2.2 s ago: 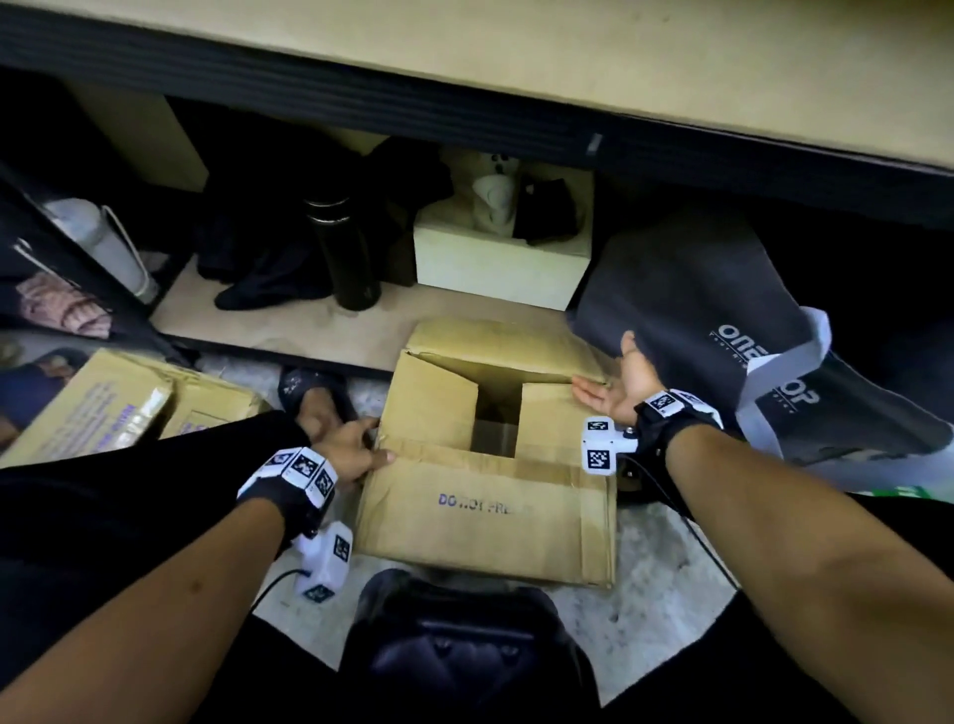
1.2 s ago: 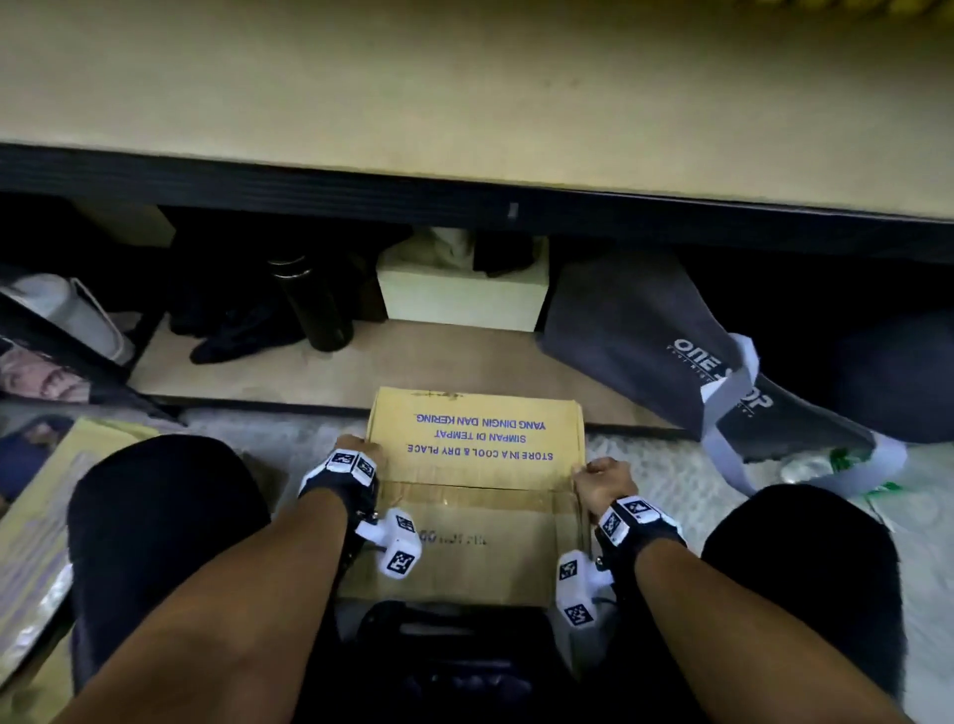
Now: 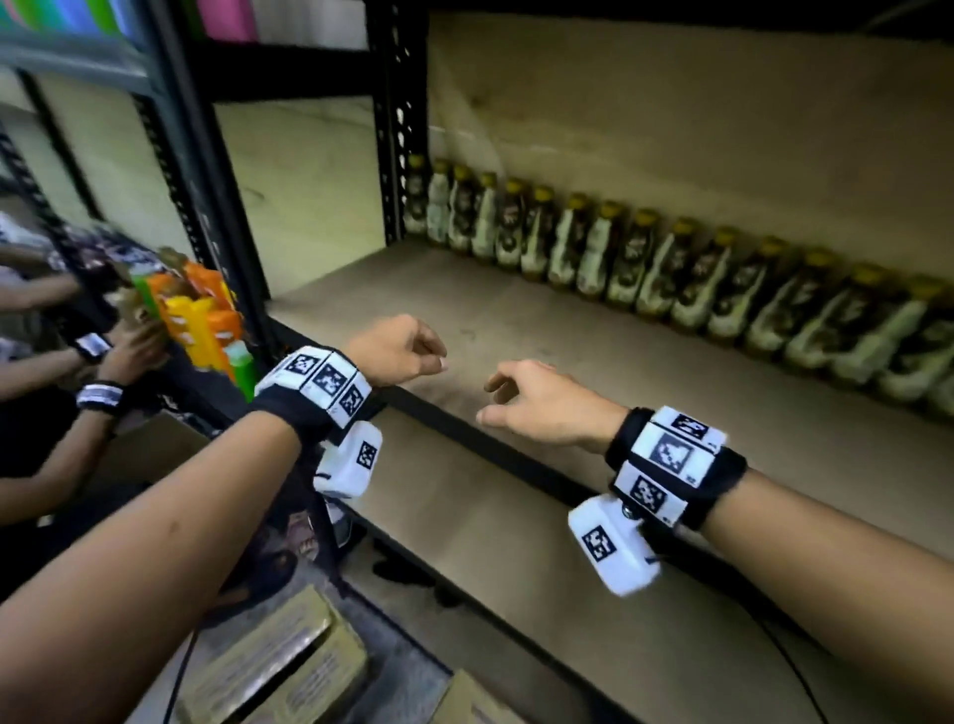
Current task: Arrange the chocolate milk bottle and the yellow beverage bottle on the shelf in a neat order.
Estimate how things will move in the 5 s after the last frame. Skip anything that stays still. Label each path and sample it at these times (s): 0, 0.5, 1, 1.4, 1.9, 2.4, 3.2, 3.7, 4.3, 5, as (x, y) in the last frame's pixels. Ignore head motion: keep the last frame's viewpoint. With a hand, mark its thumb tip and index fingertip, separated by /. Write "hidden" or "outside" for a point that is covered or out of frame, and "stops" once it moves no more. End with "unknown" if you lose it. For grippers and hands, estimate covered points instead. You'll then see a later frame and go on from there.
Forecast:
yellow-capped drink bottle: (462, 210) (462, 210) (462, 210) (456, 214) (393, 228) (379, 227) stops
yellow-capped drink bottle: (486, 218) (486, 218) (486, 218) (477, 221) (413, 226) (388, 236) stops
left hand: (446, 364)/(445, 358) (409, 263)/(412, 262) (437, 177)/(447, 173) (454, 184)/(461, 176) (393, 194)/(394, 182) (380, 199)/(387, 183) stops
right hand: (470, 412)/(483, 385) (447, 252)/(458, 243) (466, 171)/(473, 162) (467, 200)/(472, 179) (405, 196)/(415, 180) (375, 207)/(377, 191) (360, 202)/(380, 183) (430, 190)/(450, 180) (401, 177)/(424, 149) (433, 178)/(451, 168)

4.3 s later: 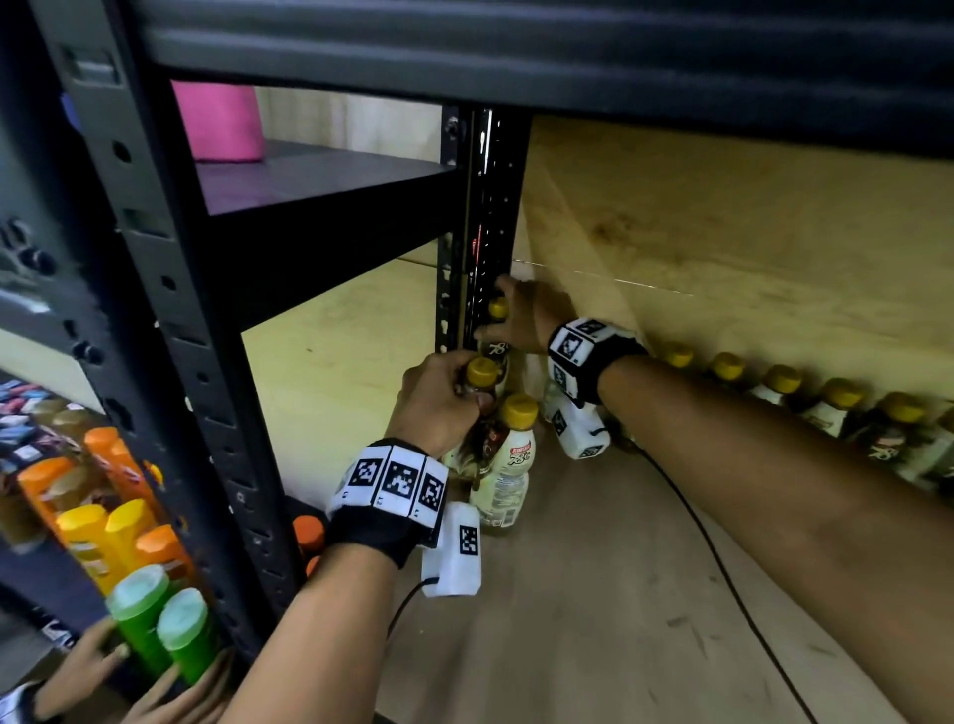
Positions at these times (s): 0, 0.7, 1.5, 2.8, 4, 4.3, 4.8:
yellow-capped drink bottle: (549, 373) (567, 384) (584, 369) stops
yellow-capped drink bottle: (507, 463) (507, 463) (507, 463) (579, 459) (596, 440) stops
yellow-capped drink bottle: (677, 358) (677, 358) (677, 358) (677, 358) (663, 384) (677, 452) (490, 514)
yellow-capped drink bottle: (724, 370) (724, 370) (724, 370) (724, 370) (721, 475) (754, 511) (560, 534)
left hand: (489, 399)/(495, 367) (487, 397)/(494, 368) (487, 397)/(496, 369) (505, 386)/(497, 365) (683, 382)/(658, 373) (712, 449)/(695, 434) (531, 500)/(505, 454)
right hand: (478, 333)/(499, 285) (534, 335)/(551, 316) (547, 418)/(530, 344) (542, 443)/(558, 428) (731, 502)/(716, 448) (739, 484)/(757, 468) (537, 502)/(539, 473)

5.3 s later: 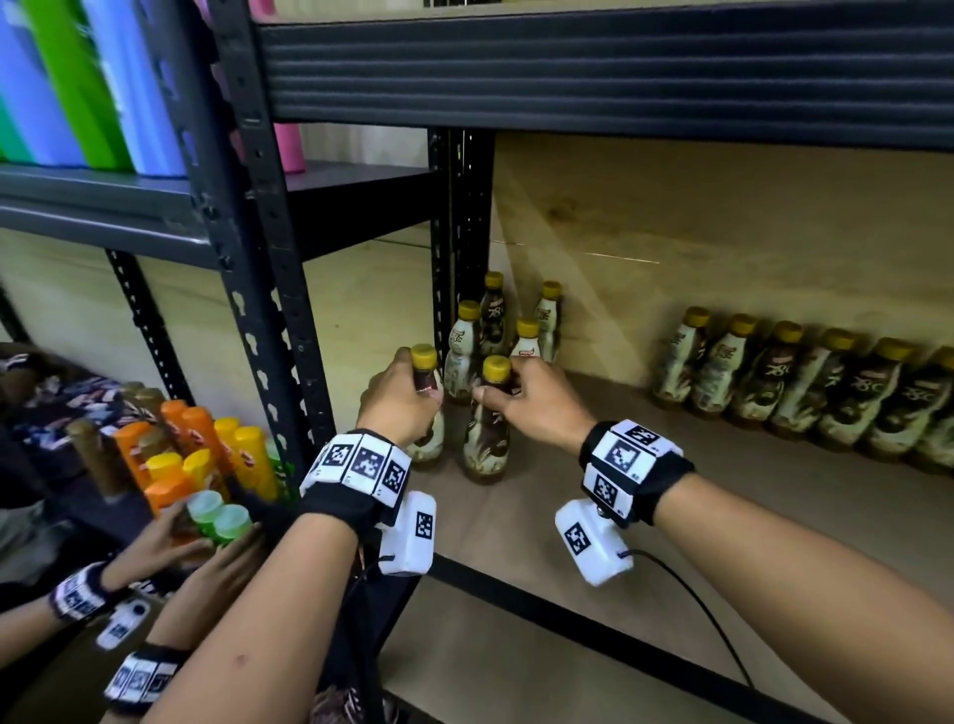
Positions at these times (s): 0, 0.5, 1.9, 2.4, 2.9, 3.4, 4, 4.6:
yellow-capped drink bottle: (526, 343) (523, 367) stops
yellow-capped drink bottle: (681, 358) (681, 358) (681, 358) (681, 358) (681, 358) (654, 339) (623, 333) hidden
yellow-capped drink bottle: (723, 366) (723, 366) (723, 366) (723, 366) (723, 366) (710, 364) (674, 353) (683, 345)
left hand: (435, 387)/(420, 368) (435, 389)/(423, 366) (441, 377)/(430, 351) (480, 316)/(454, 270) (682, 330)/(667, 310) (655, 335)/(652, 315) (624, 319)/(622, 305) (648, 293)/(642, 266)
right hand: (471, 388)/(481, 382) (505, 379)/(522, 354) (472, 430)/(491, 399) (537, 408)/(559, 373) (718, 335)/(742, 301) (700, 352)/(719, 350) (667, 336)/(687, 329) (742, 296)/(752, 287)

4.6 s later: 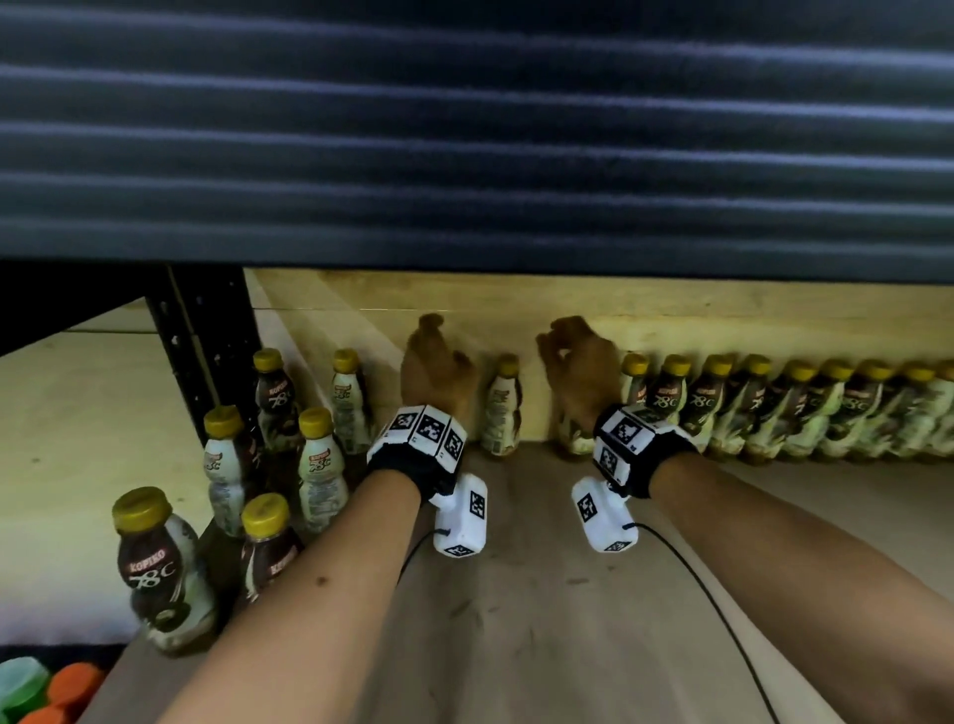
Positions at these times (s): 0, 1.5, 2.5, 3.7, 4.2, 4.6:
yellow-capped drink bottle: (574, 430) (449, 480) (438, 481) stops
yellow-capped drink bottle: (632, 382) (506, 472) (520, 475) stops
yellow-capped drink bottle: (668, 391) (668, 391) (668, 391) (688, 447) (514, 573) (402, 580)
yellow-capped drink bottle: (705, 400) (705, 400) (705, 400) (735, 466) (586, 573) (494, 568)
left hand: (456, 351)/(443, 320) (453, 451)/(444, 428) (458, 409)/(443, 380) (704, 436)/(670, 406) (530, 556)/(498, 510) (418, 558)/(386, 511)
right hand: (547, 340)/(555, 327) (484, 446)/(509, 436) (511, 426)/(534, 411) (755, 479)/(742, 452) (563, 540)/(577, 548) (473, 573)/(482, 514)

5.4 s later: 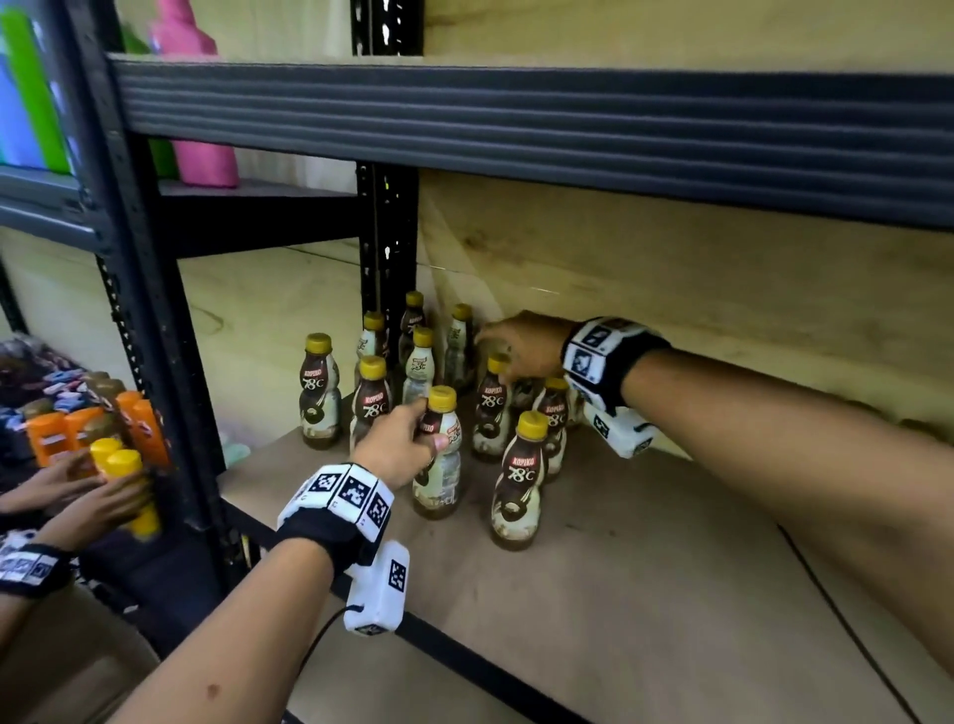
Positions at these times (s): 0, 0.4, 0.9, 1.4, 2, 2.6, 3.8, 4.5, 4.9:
yellow-capped drink bottle: (525, 388) (518, 389) (521, 358) stops
yellow-capped drink bottle: (519, 481) (519, 481) (519, 481) (519, 481) (518, 478) (524, 473) (518, 447) stops
yellow-capped drink bottle: (829, 454) (829, 454) (829, 454) (829, 454) (829, 454) (829, 454) (829, 454) (670, 412) (639, 397)
yellow-capped drink bottle: (885, 475) (885, 475) (885, 475) (885, 475) (885, 475) (885, 475) (885, 475) (708, 427) (713, 421)
left hand: (447, 439)/(447, 411) (447, 441)/(448, 414) (446, 441)/(449, 415) (449, 437)/(448, 412) (454, 436)/(449, 415) (459, 433)/(452, 408) (846, 444)/(805, 414) (688, 392)/(667, 382) (646, 389)/(634, 372)
right hand: (499, 379)/(480, 338) (486, 385)/(481, 363) (520, 372)/(532, 352) (531, 412)/(557, 384) (501, 496)/(511, 458) (504, 485)/(521, 458) (889, 472)/(911, 415) (709, 403)/(718, 393) (711, 403)/(731, 391)

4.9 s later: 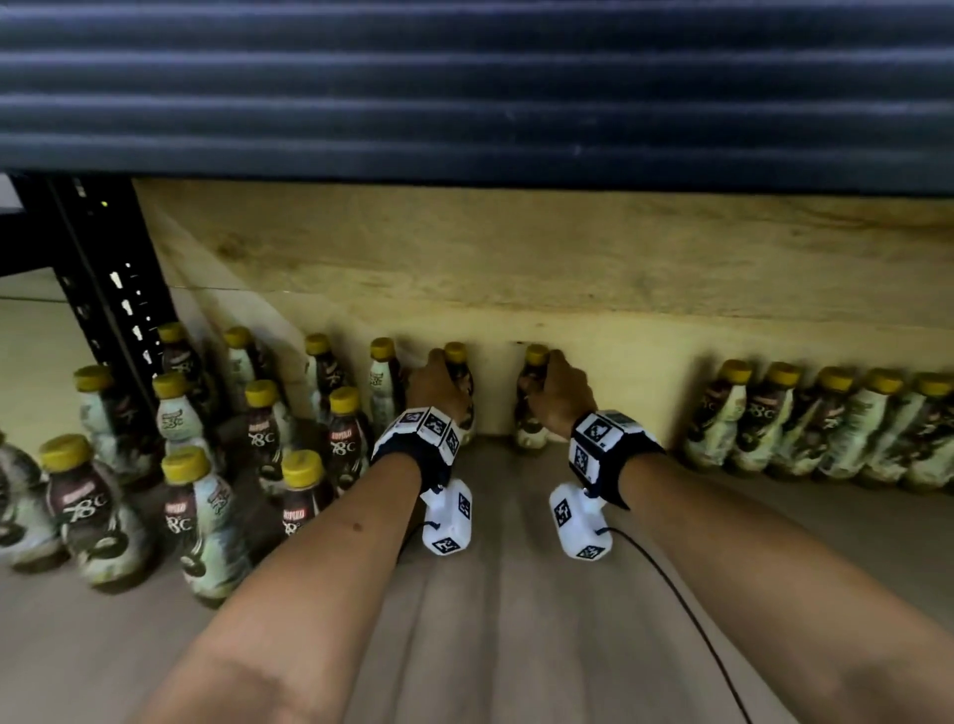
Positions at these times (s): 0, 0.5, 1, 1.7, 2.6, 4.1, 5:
yellow-capped drink bottle: (717, 415) (717, 415) (717, 415) (726, 417) (452, 465) (443, 467) (454, 463)
yellow-capped drink bottle: (763, 418) (763, 418) (763, 418) (768, 452) (503, 469) (531, 472) (528, 470)
left hand: (460, 382)/(446, 366) (463, 368)/(455, 356) (515, 328)/(481, 287) (747, 400)/(727, 376) (459, 437)/(450, 418) (448, 436)/(438, 402) (794, 400)/(785, 377)
right hand: (524, 381)/(542, 363) (524, 381)/(549, 367) (568, 355)/(584, 352) (793, 465)/(771, 424) (480, 436)/(502, 436) (508, 429)/(538, 431) (892, 402)/(874, 358)

